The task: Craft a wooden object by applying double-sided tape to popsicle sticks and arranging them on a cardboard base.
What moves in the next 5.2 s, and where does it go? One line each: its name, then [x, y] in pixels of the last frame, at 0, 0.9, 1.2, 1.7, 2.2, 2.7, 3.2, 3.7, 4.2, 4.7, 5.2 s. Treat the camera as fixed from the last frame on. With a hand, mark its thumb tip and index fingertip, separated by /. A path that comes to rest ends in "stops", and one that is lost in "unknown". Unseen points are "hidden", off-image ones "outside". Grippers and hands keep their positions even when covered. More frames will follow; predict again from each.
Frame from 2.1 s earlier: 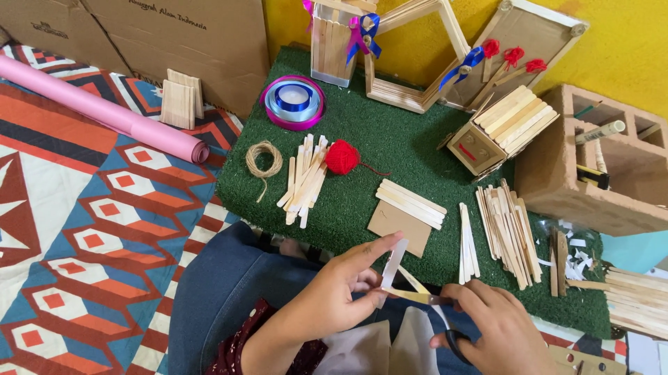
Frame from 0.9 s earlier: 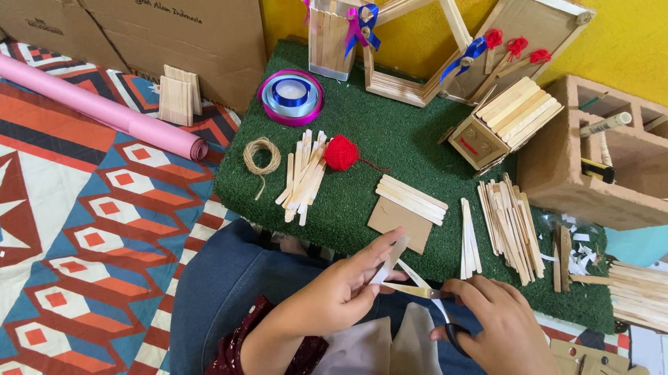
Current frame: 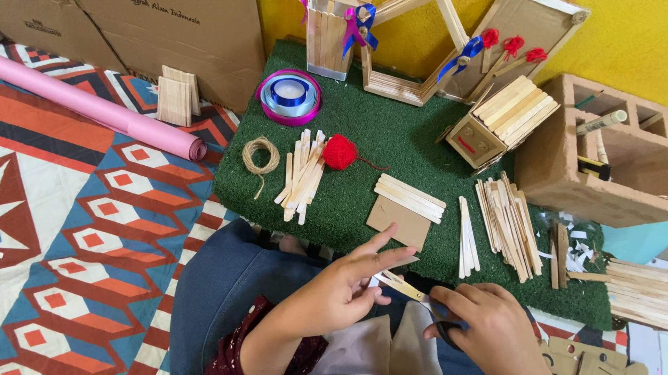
black-handled scissors: [425, 299] [438, 278] [443, 190] [409, 166] [409, 165] [409, 159] [409, 159] [409, 159] [409, 159] [409, 164] [439, 170]
roll of double-sided tape: [369, 283] [369, 279] [339, 250] [342, 276] [345, 279] [354, 264] [340, 227] [347, 198] stops
white strip of tape: [397, 266] [394, 267] [362, 232] [364, 236] [376, 241] [381, 250] [534, 253] [483, 257] [395, 269] [378, 244] [372, 243]
left hand: [374, 290]/[415, 253] [370, 290]/[405, 251] [345, 240]/[362, 209] [347, 244]/[369, 215] [357, 257]/[382, 221] [371, 261]/[387, 226] [353, 267]/[407, 274] [349, 229]/[395, 218] [388, 267]/[392, 267] [374, 254]/[373, 235] [370, 250]/[370, 239]
right hand: [448, 323]/[434, 293] [428, 317]/[448, 274] [446, 205]/[457, 195] [398, 193]/[431, 172] [431, 167]/[422, 167] [395, 234]/[404, 243] [550, 272]/[567, 272] [499, 273]/[501, 266] [411, 252]/[416, 249] [422, 183]/[421, 161] [456, 193]/[446, 177]

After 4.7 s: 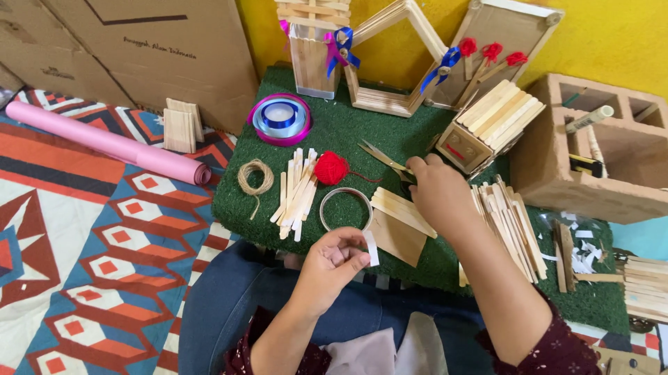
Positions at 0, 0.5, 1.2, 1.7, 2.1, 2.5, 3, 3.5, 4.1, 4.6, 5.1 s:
black-handled scissors: [398, 169] [421, 173] [388, 299] [382, 292] [381, 290] [383, 290] [382, 290] [383, 289] stops
left hand: [368, 258]/[365, 240] [361, 253]/[360, 243] [365, 257]/[362, 244] [370, 260]/[351, 237] [369, 257]/[362, 248] [370, 258]/[364, 248] [370, 258]/[365, 249] [370, 257]/[365, 249] [369, 255]/[365, 249] [365, 249]/[366, 250] [369, 252]/[370, 252]
right hand: [413, 187]/[411, 165] [442, 193]/[432, 179] [369, 330]/[381, 294] [367, 324]/[374, 292] [367, 324]/[378, 306] [374, 328]/[378, 287] [372, 327]/[378, 292] [372, 325]/[377, 300] [371, 321]/[389, 309] [373, 320]/[396, 314] [372, 321]/[392, 299]

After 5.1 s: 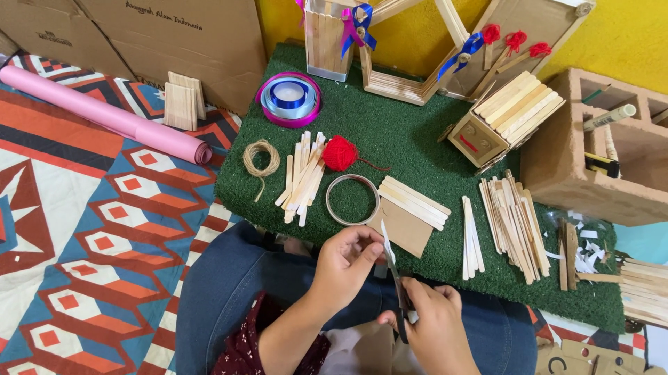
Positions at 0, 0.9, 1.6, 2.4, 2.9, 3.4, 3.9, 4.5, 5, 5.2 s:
black-handled scissors: [397, 281] [400, 292] [419, 287] [400, 317] [392, 301] [391, 297] [396, 289] stops
white strip of tape: [387, 243] [384, 261] [353, 259] [371, 254] [381, 262] [385, 259] [393, 272] stops
left hand: [382, 245]/[383, 245] [381, 256]/[378, 256] [351, 262]/[353, 259] [370, 254]/[368, 254] [370, 253]/[367, 242] [379, 256]/[383, 240] [389, 266]/[383, 240] [386, 260]/[386, 263] stops
right hand: [377, 314]/[399, 292] [374, 318]/[411, 284] [390, 319]/[422, 279] [394, 362]/[394, 335] [372, 343]/[385, 316] [368, 330]/[375, 299] [372, 325]/[381, 297] [378, 325]/[383, 309] [373, 321]/[390, 315] [375, 321]/[395, 317]

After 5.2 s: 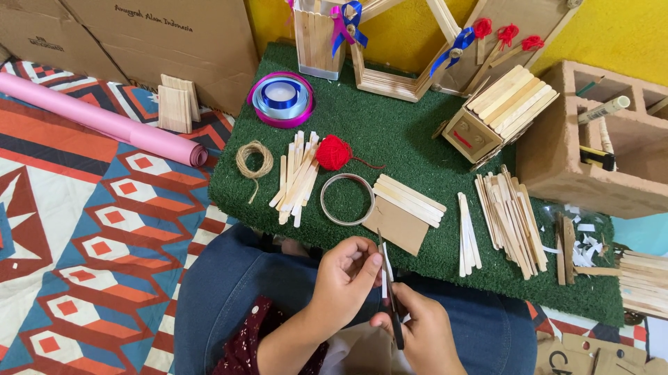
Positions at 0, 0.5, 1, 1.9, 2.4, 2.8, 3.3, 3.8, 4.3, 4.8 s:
black-handled scissors: [389, 285] [407, 274] [393, 284] [420, 161] [414, 165] [411, 163] stops
white strip of tape: [385, 269] [387, 271] [388, 273] [377, 227] [377, 230] [381, 232] [383, 245] [480, 285] [465, 254] [452, 229]
white strip of tape: hidden [353, 225] [351, 216] [348, 202] [349, 206] [353, 206] [356, 209] [336, 197] [347, 192] [392, 242]
wooden popsicle stick: hidden hidden hidden hidden hidden hidden hidden hidden [515, 233] [439, 241]
left hand: [379, 256]/[380, 262] [359, 252]/[351, 225] [362, 254]/[383, 225] [340, 250]/[338, 204] [342, 249]/[338, 208] [345, 248]/[343, 209] [350, 249]/[348, 210] [360, 245]/[333, 206] [354, 222]/[352, 207] [398, 262]/[391, 245]
right hand: [371, 319]/[392, 314] [384, 304]/[415, 279] [384, 304]/[411, 275] [410, 189]/[438, 170] [407, 190]/[437, 180] [406, 184]/[428, 182] [406, 240]/[405, 236] [530, 312]/[516, 308] [528, 272]/[540, 260] [462, 270]/[473, 253]

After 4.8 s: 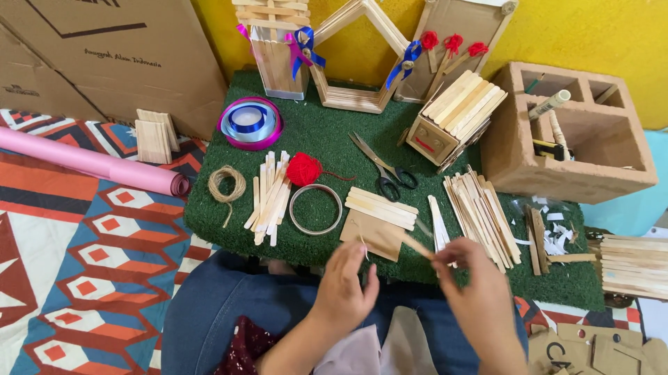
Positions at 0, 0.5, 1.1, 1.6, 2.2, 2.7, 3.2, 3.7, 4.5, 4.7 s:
white strip of tape: [423, 229] [393, 218] [389, 237] [373, 246] [376, 243] stops
white strip of tape: [364, 248] [354, 260] [350, 267] [351, 262] [358, 258] [361, 255] stops
wooden popsicle stick: [411, 243] [376, 240] [372, 242] [371, 245] [373, 243] [375, 242] stops
cardboard base with a row of sticks: [377, 222] [384, 226] [384, 228] [390, 231] stops
left hand: [374, 267]/[363, 251] [369, 270]/[352, 257] [356, 271]/[347, 259] [367, 270]/[349, 254] [371, 272]/[358, 265] [373, 271]/[361, 263] [373, 269]/[363, 260] [374, 266]/[364, 260] stops
right hand: [436, 268]/[444, 250] [409, 250]/[412, 233] [414, 248]/[411, 255] [404, 252]/[407, 259] [407, 249]/[409, 256] [408, 249]/[410, 258] [407, 246]/[411, 256] [406, 242]/[416, 255] [403, 241]/[418, 252] [399, 237]/[453, 251]

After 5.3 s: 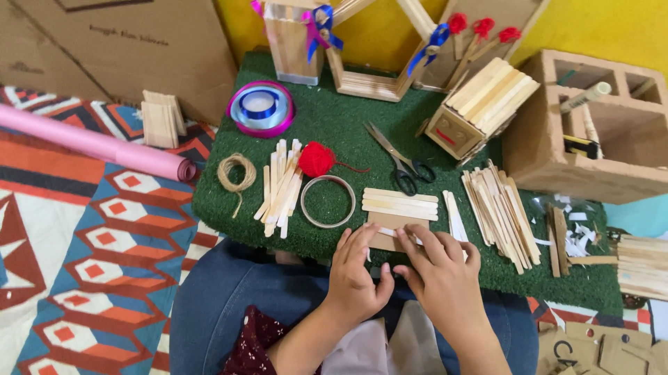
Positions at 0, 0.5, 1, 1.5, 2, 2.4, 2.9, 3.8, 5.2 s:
white strip of tape: [390, 232] [405, 222] stops
white strip of tape: [368, 252] [389, 247] [434, 272] [437, 254] [440, 238] [424, 220] [404, 239] stops
wooden popsicle stick: [395, 233] [405, 222] stops
wooden popsicle stick: hidden hidden hidden [510, 229] [414, 243] [404, 233] [403, 239] stops
left hand: [384, 263]/[377, 232] [375, 295]/[375, 243] [396, 276]/[385, 256] [406, 270]/[405, 248] [379, 260]/[381, 237] [390, 275]/[397, 244] [393, 274]/[395, 239] [388, 276]/[395, 237] [395, 274]/[392, 235]
right hand: [397, 265]/[399, 232] [417, 263]/[409, 246] [461, 278]/[462, 283] [523, 261]/[537, 251] [450, 267]/[459, 249] [440, 244]/[444, 230] [430, 244]/[427, 249] [430, 246]/[428, 248] [417, 266]/[417, 242]

